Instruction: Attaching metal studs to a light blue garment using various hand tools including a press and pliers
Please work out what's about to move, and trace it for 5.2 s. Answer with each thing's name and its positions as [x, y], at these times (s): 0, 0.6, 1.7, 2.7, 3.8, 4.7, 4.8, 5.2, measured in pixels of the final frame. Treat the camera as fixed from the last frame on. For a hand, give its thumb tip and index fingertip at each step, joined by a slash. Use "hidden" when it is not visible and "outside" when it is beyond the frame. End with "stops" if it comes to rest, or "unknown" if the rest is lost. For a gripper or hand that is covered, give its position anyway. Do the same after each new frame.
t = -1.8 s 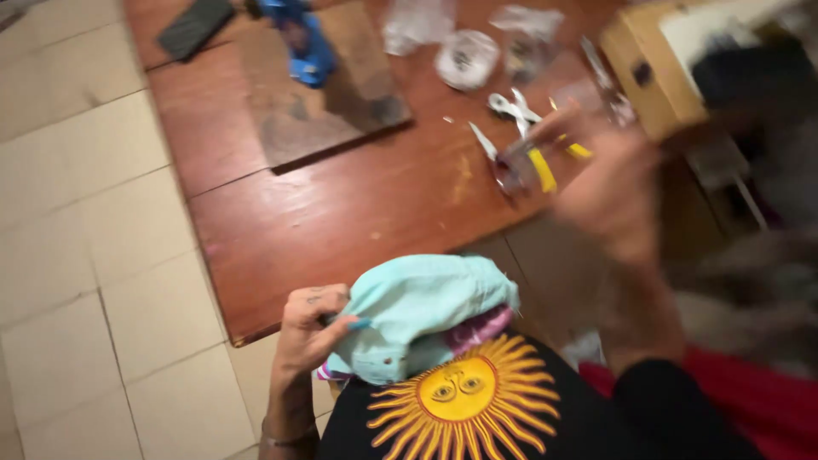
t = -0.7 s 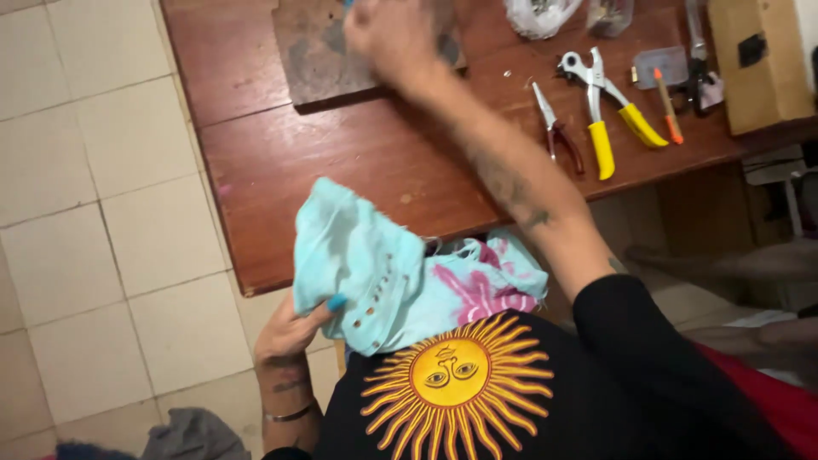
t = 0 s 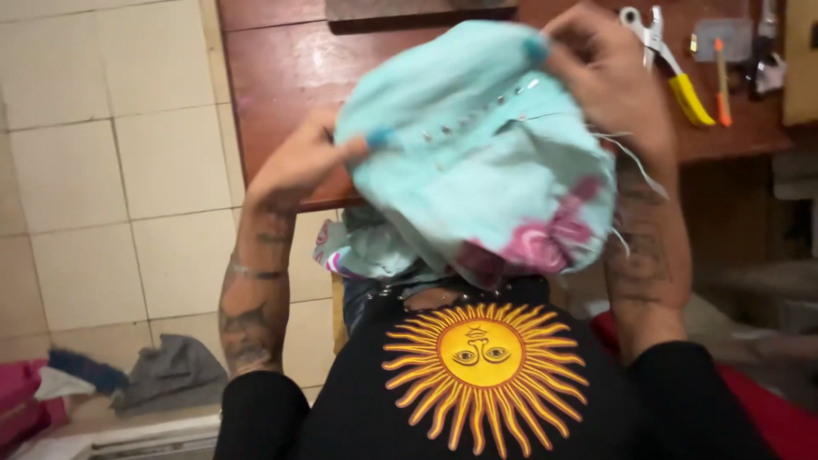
light blue garment: [476, 160] [474, 136] [463, 113] [471, 102] [452, 110] stops
red-handled needle-nose pliers: [605, 84] [605, 84] [605, 84] [618, 33] [492, 80] [484, 82] [485, 85] [491, 86]
small metal stud: [568, 11] [568, 11] [568, 11] outside hidden [414, 73] [417, 75] [421, 74]
left hand: [402, 146]/[388, 160] [406, 123]/[391, 122] [399, 104]/[352, 44] [400, 92]/[387, 60] [427, 58]/[432, 58] [405, 74]/[421, 68] [409, 76]/[424, 68] [413, 71]/[426, 64]
right hand: [537, 44]/[539, 34] [480, 157]/[464, 135] [585, 81]/[590, 65] [644, 30]/[649, 41] [515, 39]/[531, 70] [515, 46]/[523, 73] [513, 50]/[523, 75] [525, 48]/[531, 82]

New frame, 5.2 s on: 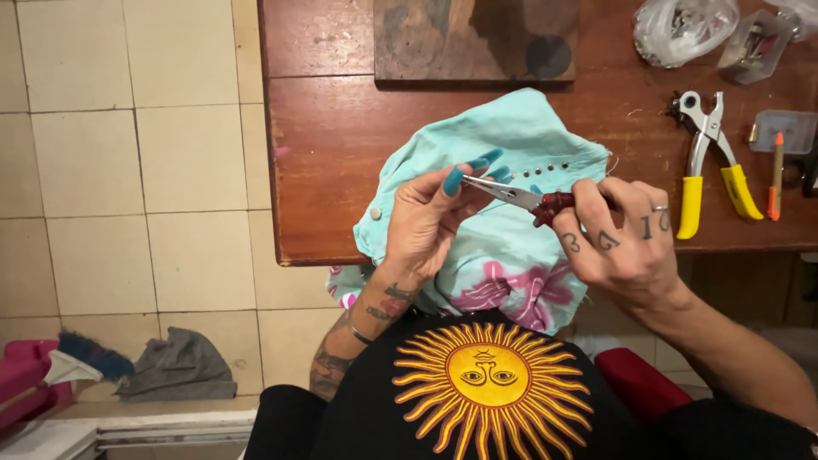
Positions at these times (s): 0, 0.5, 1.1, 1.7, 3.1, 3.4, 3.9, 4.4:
light blue garment: [492, 220] [490, 211] [519, 271] [492, 271] [530, 260] [523, 262] [530, 267] [487, 231]
red-handled needle-nose pliers: [534, 202] [583, 112] [546, 108] hidden hidden hidden hidden [635, 147]
left hand: [456, 179]/[469, 169] [439, 164]/[383, 130] [479, 237]/[519, 229] [502, 237]/[479, 234] [499, 269]/[496, 246] [488, 265]/[489, 246] [483, 271]/[497, 257] [451, 220]/[454, 208]
right hand: [580, 193]/[581, 224] [594, 125]/[627, 124] [547, 110]/[589, 123] [546, 250]/[549, 242] [575, 253]/[600, 248] [587, 261]/[606, 258] [590, 278]/[584, 278] [634, 174]/[668, 178]

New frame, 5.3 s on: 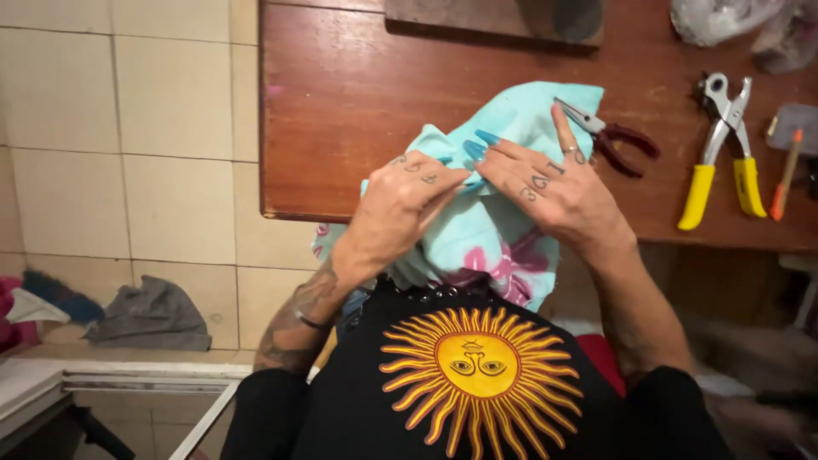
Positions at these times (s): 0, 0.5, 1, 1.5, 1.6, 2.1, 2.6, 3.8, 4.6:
light blue garment: [486, 204] [477, 204] [496, 189] [510, 169] [513, 173] [500, 177] [481, 192] [484, 205] [484, 205]
left hand: [458, 184]/[471, 176] [448, 199]/[466, 168] [465, 183]/[485, 164] [476, 164]/[493, 148] [477, 162]/[496, 148] [475, 178]/[483, 154] [471, 173]/[486, 155] [466, 189]/[472, 174] [465, 190]/[469, 179]
right hand: [497, 180]/[478, 163] [499, 183]/[478, 166] [532, 176]/[539, 146] [774, 24]/[781, 41] [771, 15]/[775, 37] [709, 29]/[711, 56] [489, 138]/[509, 161] [479, 165]/[504, 180] [483, 174]/[503, 192]

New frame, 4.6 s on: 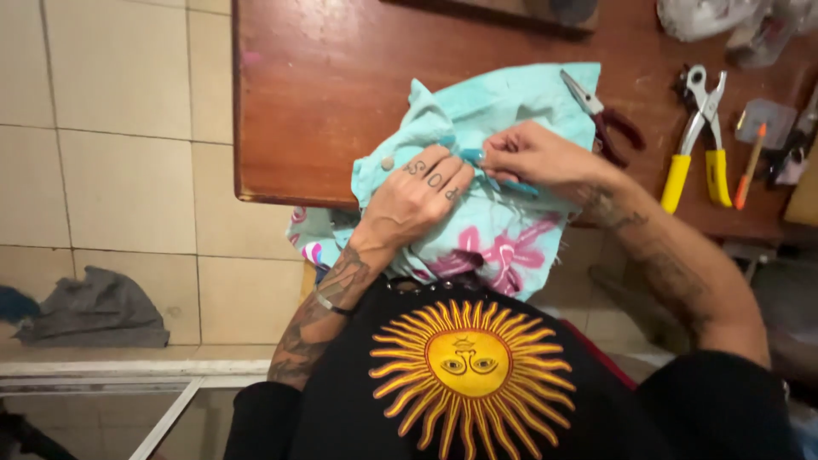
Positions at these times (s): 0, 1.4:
light blue garment: [479, 192] [486, 219]
left hand: [464, 175]/[466, 163] [511, 188]/[504, 186]
right hand: [477, 159]/[497, 178] [519, 174]/[525, 178]

